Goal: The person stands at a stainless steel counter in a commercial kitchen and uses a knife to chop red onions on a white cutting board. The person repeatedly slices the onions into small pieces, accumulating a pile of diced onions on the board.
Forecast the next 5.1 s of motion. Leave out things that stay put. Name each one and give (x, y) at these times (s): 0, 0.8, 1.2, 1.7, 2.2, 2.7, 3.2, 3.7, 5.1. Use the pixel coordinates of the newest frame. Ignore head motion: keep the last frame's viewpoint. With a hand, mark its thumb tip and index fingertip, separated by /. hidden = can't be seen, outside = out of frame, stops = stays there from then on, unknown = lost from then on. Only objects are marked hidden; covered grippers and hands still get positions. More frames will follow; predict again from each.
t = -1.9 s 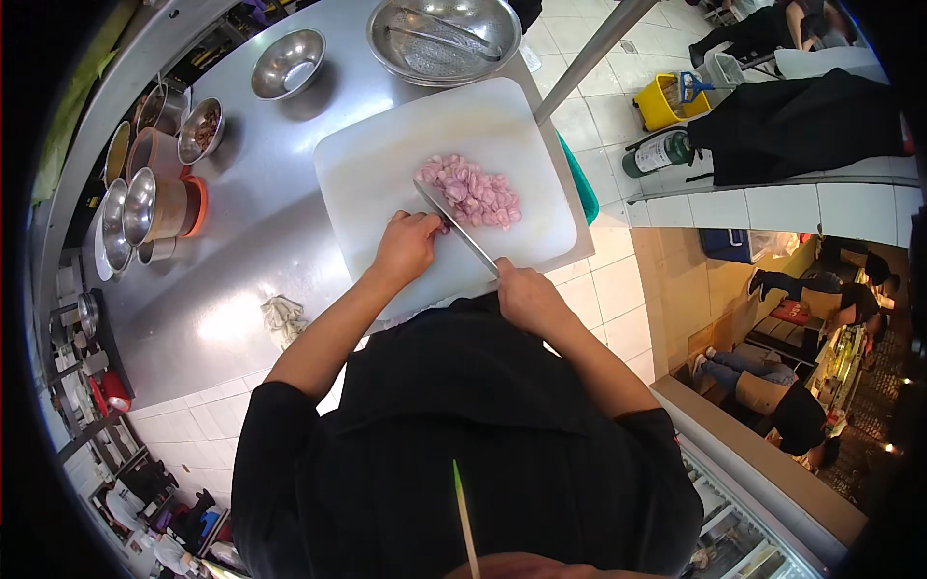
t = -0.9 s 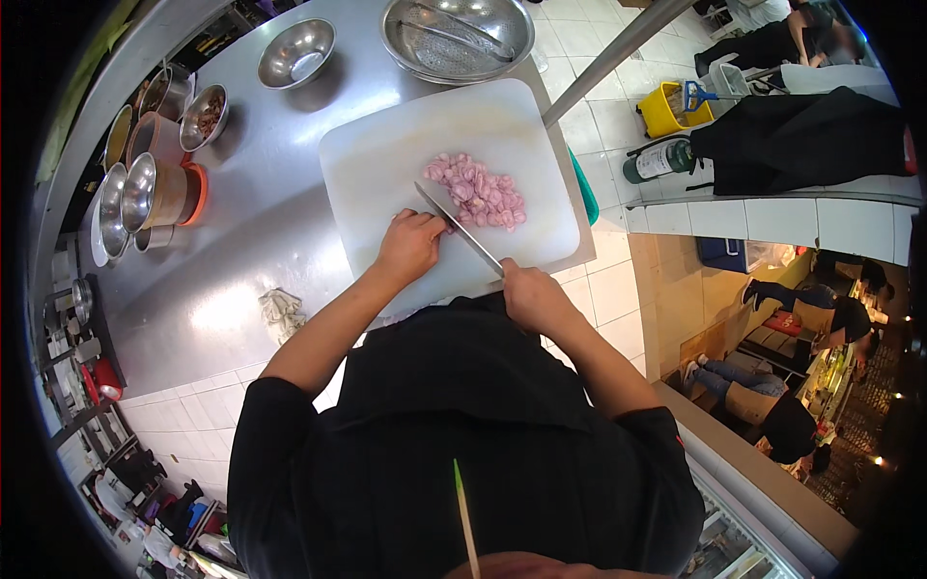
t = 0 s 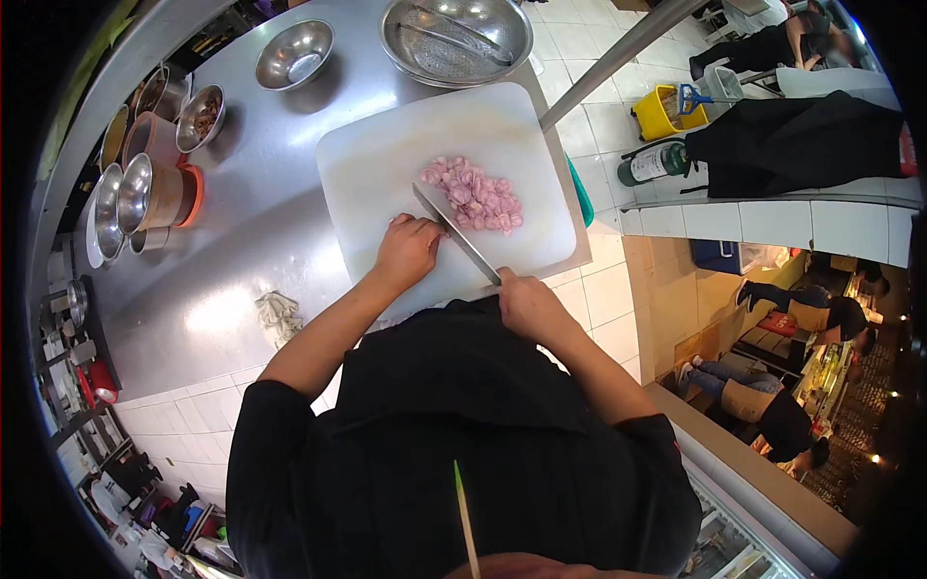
chef's knife: (459, 236) (461, 234) (454, 213) (469, 222) (461, 226) (452, 228) stops
small red onion piece: hidden hidden hidden (408, 225) (420, 228) (427, 219) stops
left hand: (435, 237)/(439, 234) (438, 237)/(441, 234) (435, 232)/(437, 231) (401, 226)/(400, 218) (417, 228)/(422, 224) stops
right hand: (508, 289)/(506, 281) (501, 288)/(506, 281) (491, 267)/(495, 263) (507, 276)/(509, 267) (499, 280)/(503, 271) (504, 283)/(504, 273) (504, 284)/(504, 276) (500, 284)/(501, 275) (497, 288)/(501, 281)

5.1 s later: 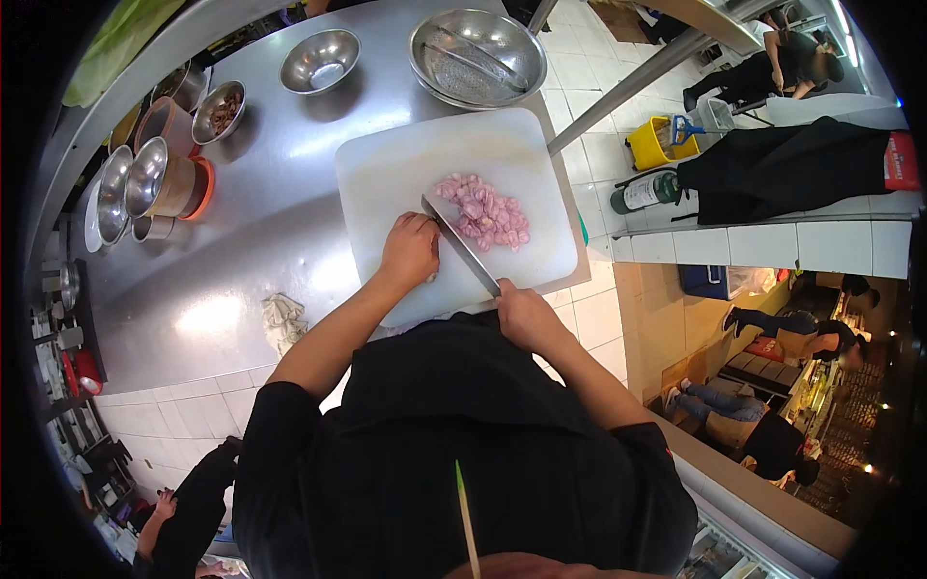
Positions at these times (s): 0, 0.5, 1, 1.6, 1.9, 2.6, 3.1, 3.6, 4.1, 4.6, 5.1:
chef's knife: (463, 249) (466, 246) (475, 243) (464, 252) (464, 255) (459, 257) (482, 245) (466, 250) stops
small red onion piece: (417, 262) (417, 262) (414, 251) (438, 239) (436, 241) (435, 245) (442, 241) stops
left hand: (432, 239)/(434, 236) (406, 224)/(406, 214) (415, 258)/(417, 252) (429, 243)/(435, 241) (426, 244)/(434, 240) (425, 247)/(431, 244) (435, 243)/(440, 239) unknown

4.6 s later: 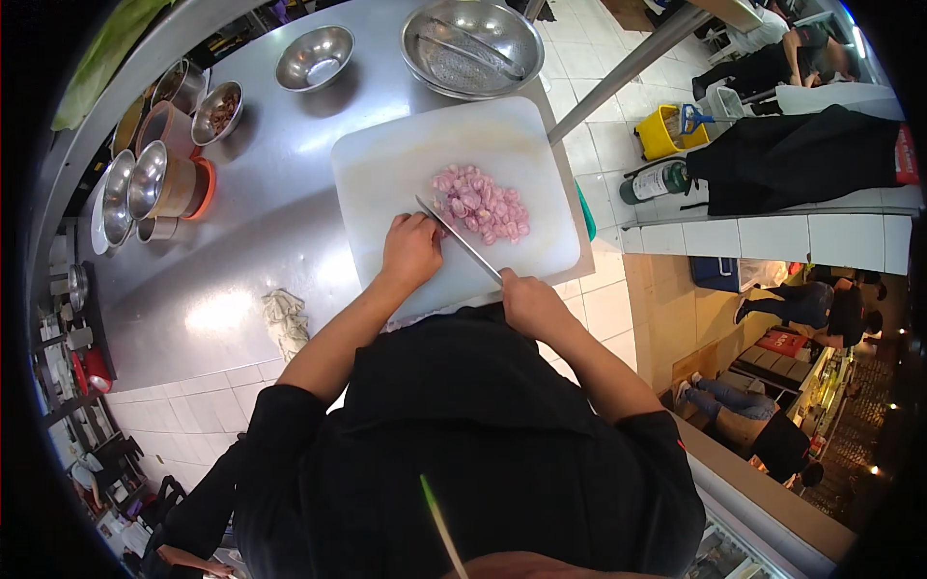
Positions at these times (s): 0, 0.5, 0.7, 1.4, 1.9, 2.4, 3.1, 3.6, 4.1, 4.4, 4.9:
chef's knife: (461, 240) (458, 242) (458, 241) (459, 240) (464, 238) (482, 231) (469, 243) (468, 251) (474, 258) (471, 256) (485, 249)
left hand: (435, 236)/(437, 234) (434, 237)/(435, 235) (434, 237)/(435, 236) (433, 238)/(434, 238) (438, 236)/(437, 237) (427, 222)/(428, 218) (457, 254)/(454, 250) (439, 259)/(441, 251) stops
right hand: (509, 292)/(510, 283) (509, 294)/(508, 286) (508, 294)/(508, 286) (506, 293)/(504, 283) (506, 293)/(508, 289) (518, 282)/(522, 275) (520, 279)/(519, 267) (529, 288)/(522, 276) (533, 297)/(525, 285) (529, 300)/(522, 287) (536, 297)/(531, 284)

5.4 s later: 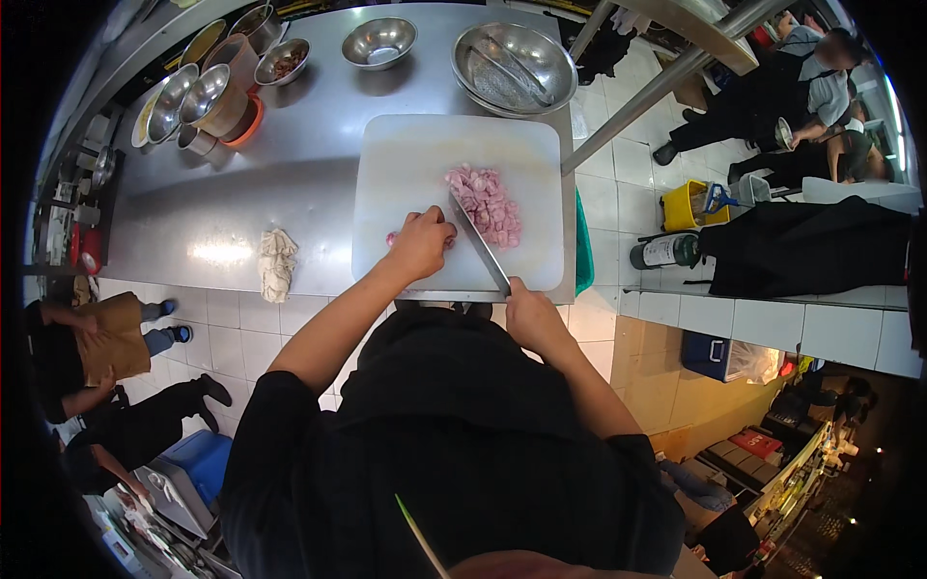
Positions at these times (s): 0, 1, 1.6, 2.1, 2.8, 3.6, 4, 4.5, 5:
chef's knife: (481, 246) (465, 250) (467, 242) (467, 250) (461, 247) (460, 244) (460, 245) (457, 244) (461, 232)
right hand: (513, 301)/(513, 290) (502, 305)/(504, 296) (500, 299)/(503, 292) (500, 305)/(501, 296) (498, 305)/(497, 293) (493, 298)/(493, 289) (493, 299)/(493, 292) (488, 296)/(490, 291) (491, 289)/(495, 285)

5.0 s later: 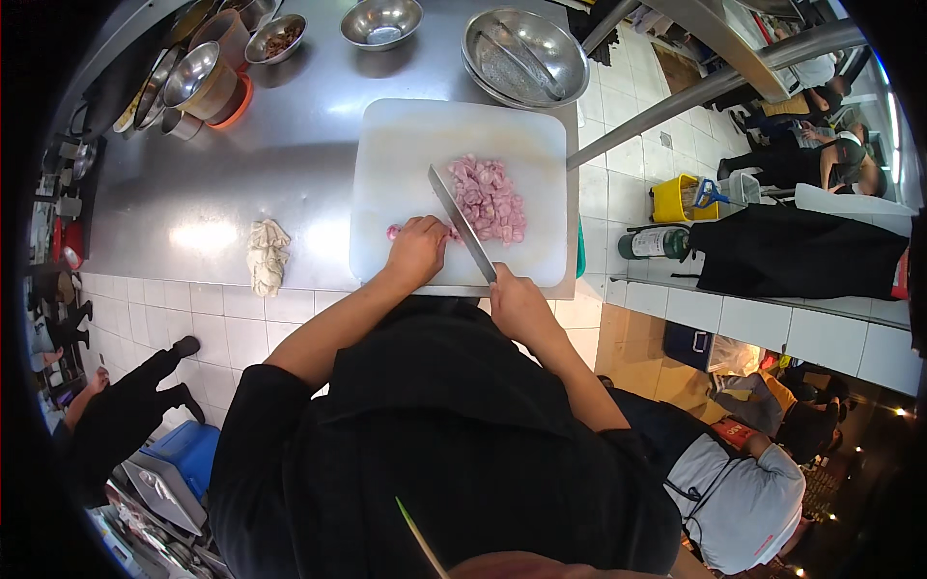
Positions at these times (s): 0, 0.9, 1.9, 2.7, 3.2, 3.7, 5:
chef's knife: (463, 226) (479, 225) (459, 239) (482, 235) (468, 232) (463, 228) (459, 241)
small pink onion piece: (392, 232) (402, 233) (438, 231) (444, 230) (450, 226) (441, 232) (437, 238)
left hand: (443, 239)/(444, 236) (400, 240)/(406, 227) (432, 233)/(433, 227) (441, 234)/(442, 230) (445, 231)/(446, 227) (436, 232)/(436, 228) (429, 238)/(432, 235)
right hand: (494, 285)/(497, 280) (503, 276)/(508, 268) (499, 295)/(497, 285) (512, 291)/(513, 281) (500, 291)/(501, 280) (496, 287)/(496, 275) (493, 308)/(492, 293)

